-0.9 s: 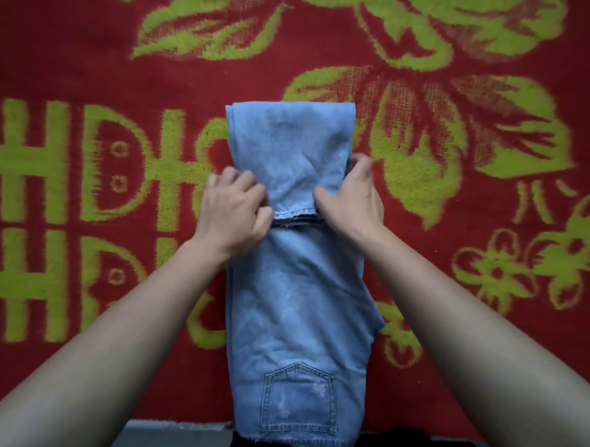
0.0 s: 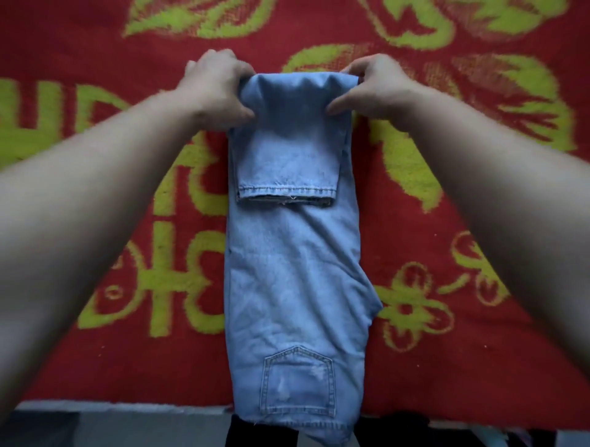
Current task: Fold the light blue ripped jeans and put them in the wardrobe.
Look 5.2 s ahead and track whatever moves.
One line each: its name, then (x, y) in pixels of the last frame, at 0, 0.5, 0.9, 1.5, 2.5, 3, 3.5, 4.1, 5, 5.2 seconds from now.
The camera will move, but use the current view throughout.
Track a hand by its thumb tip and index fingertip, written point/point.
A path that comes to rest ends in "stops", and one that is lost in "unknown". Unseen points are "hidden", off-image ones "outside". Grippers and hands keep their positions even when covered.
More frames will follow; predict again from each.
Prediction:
light blue ripped jeans: (295, 258) (296, 333) (294, 323) (293, 319) (312, 302) (311, 319) (308, 290) (309, 297) (332, 435) hidden
left hand: (254, 114)/(250, 89) (226, 275)/(236, 246) (246, 347)/(247, 323) (267, 280)/(219, 231) (244, 289)/(244, 260) (244, 369)/(249, 346) (293, 283)/(284, 246) (271, 372)/(285, 319) outside/(279, 386) unknown
right hand: (325, 115)/(336, 94) (364, 262)/(354, 235) (333, 354)/(323, 323) (313, 295)/(350, 233) (399, 278)/(401, 260) (374, 355)/(363, 338) (328, 292)/(350, 255) (326, 381)/(329, 326) outside/(395, 403) unknown

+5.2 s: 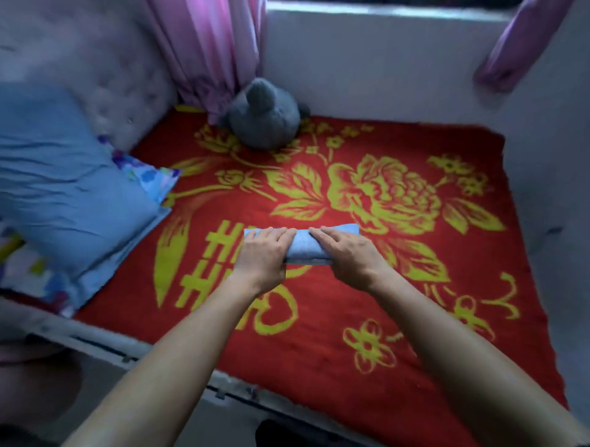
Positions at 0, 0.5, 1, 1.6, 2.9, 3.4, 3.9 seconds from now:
light blue ripped jeans: (302, 244) (122, 376) hidden hidden hidden hidden hidden
left hand: (284, 259)/(294, 228) (73, 429)/(83, 358) unknown
right hand: (332, 254)/(313, 226) (172, 355)/(124, 341) unknown

